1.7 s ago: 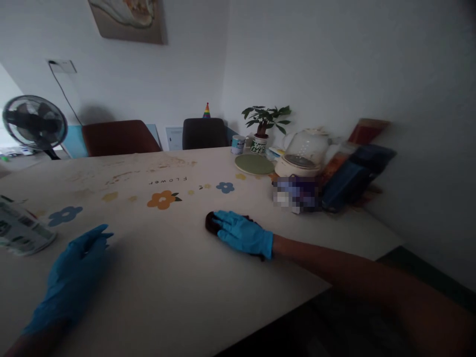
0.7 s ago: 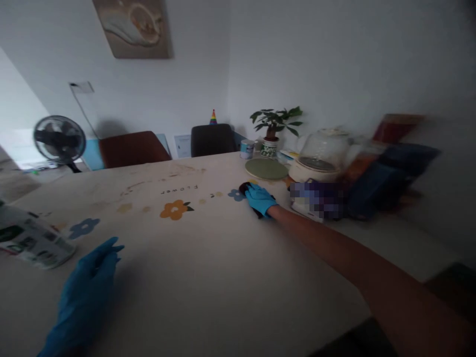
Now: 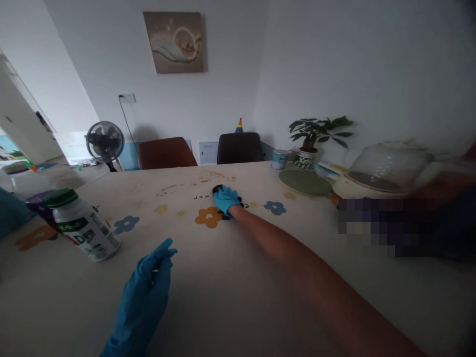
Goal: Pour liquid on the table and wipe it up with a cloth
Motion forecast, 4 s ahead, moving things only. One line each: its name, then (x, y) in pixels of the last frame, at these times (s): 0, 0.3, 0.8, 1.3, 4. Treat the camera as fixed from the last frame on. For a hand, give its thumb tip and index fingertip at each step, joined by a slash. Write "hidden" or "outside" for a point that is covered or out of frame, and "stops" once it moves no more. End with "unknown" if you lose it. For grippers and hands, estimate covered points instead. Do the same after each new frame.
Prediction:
dark wiping cloth: (222, 195) (173, 208) (162, 224) (289, 221) (200, 252)
left hand: (166, 260)/(165, 244) (157, 260)/(156, 243) (150, 258)/(151, 241) (149, 258)/(147, 238) (79, 254)/(79, 239)
right hand: (215, 193)/(218, 189) (162, 209)/(168, 201) (149, 237)/(154, 218) (284, 218)/(281, 207) (185, 267)/(186, 241)

